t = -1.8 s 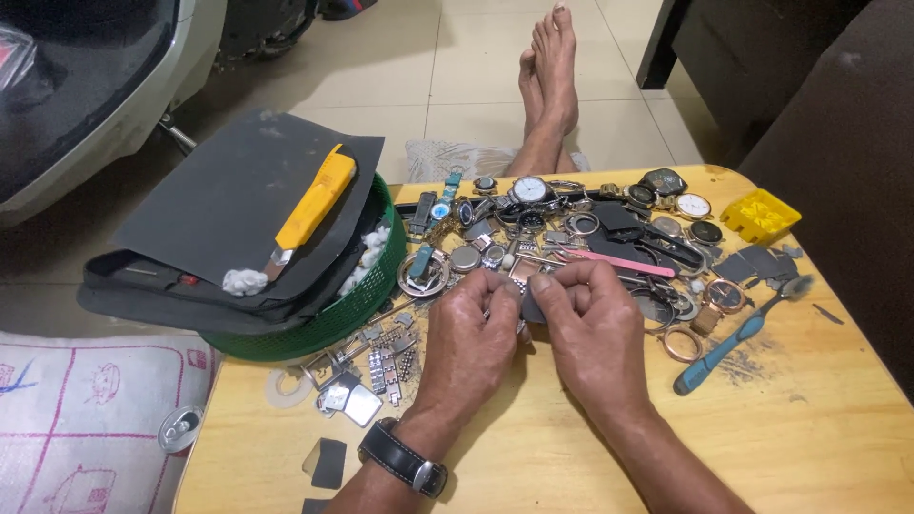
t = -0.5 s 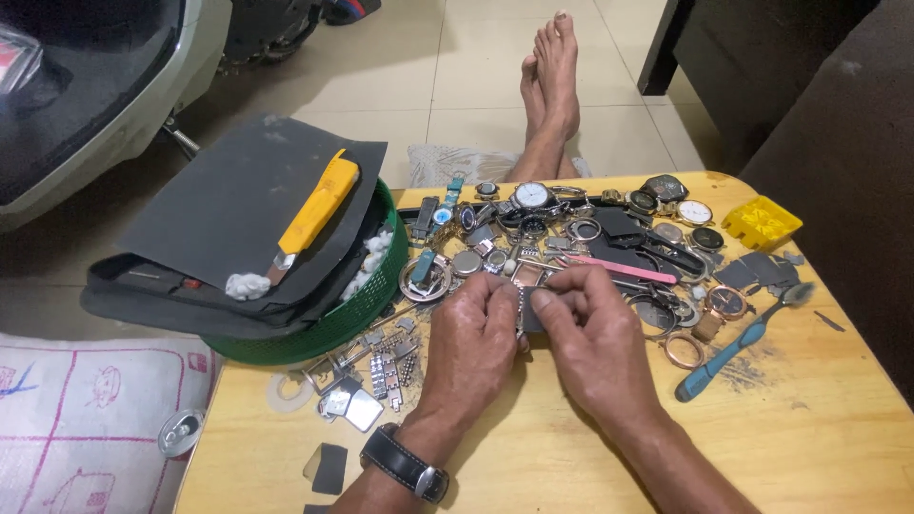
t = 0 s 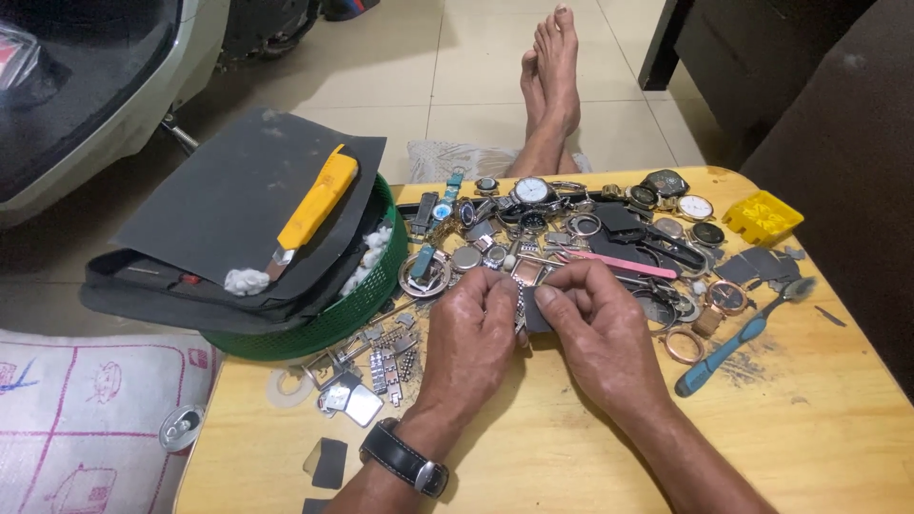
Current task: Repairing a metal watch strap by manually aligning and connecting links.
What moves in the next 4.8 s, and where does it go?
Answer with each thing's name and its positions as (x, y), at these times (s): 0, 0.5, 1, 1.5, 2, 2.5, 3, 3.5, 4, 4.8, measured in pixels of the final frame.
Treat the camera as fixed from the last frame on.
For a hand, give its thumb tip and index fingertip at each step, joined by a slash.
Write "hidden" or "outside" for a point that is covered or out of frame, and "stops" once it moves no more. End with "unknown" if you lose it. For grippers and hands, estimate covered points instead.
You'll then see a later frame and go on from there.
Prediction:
right hand: (543, 300)/(543, 291) (545, 296)/(544, 285) (541, 298)/(541, 286) (546, 291)/(546, 279) (543, 301)/(543, 297) (545, 299)/(545, 291) (544, 293)/(545, 286) (545, 291)/(546, 282) (547, 297)/(547, 291) (554, 283)/(556, 274)

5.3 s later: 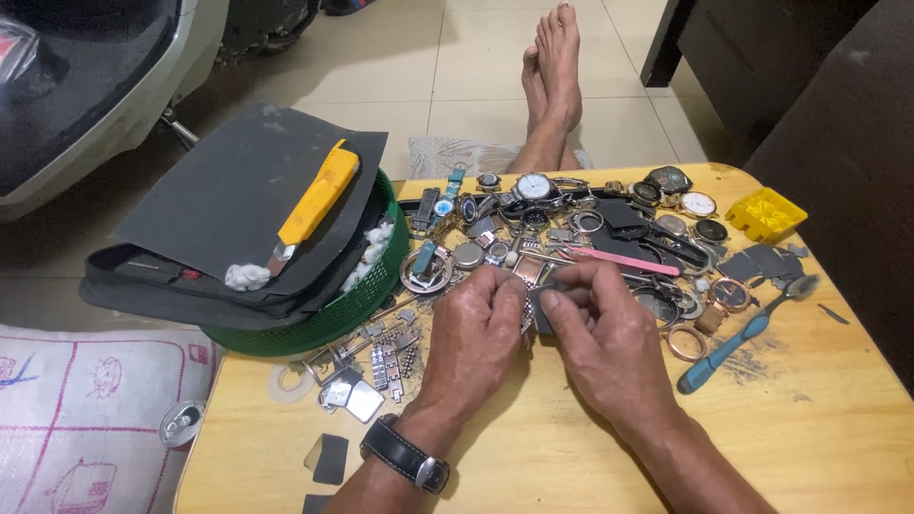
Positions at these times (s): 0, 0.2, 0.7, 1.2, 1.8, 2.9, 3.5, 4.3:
right hand: (549, 304)/(553, 284) (538, 306)/(535, 287) (539, 308)/(548, 282) (534, 307)/(539, 284) (537, 312)/(546, 284) (539, 301)/(546, 288) (545, 296)/(548, 293) (553, 281)/(555, 277)

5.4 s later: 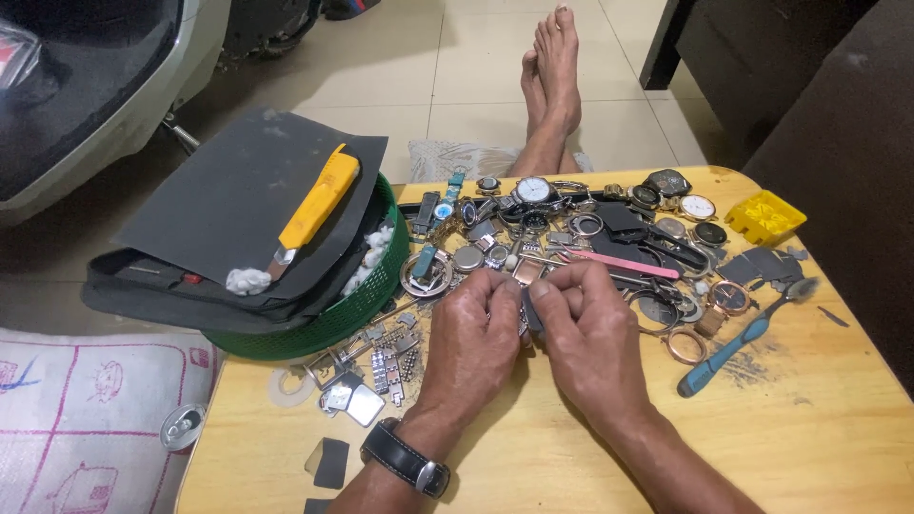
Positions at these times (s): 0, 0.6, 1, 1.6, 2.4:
right hand: (540, 293)/(544, 289) (548, 283)/(554, 276) (539, 295)/(547, 289) (552, 277)/(557, 274) (549, 277)/(553, 274)

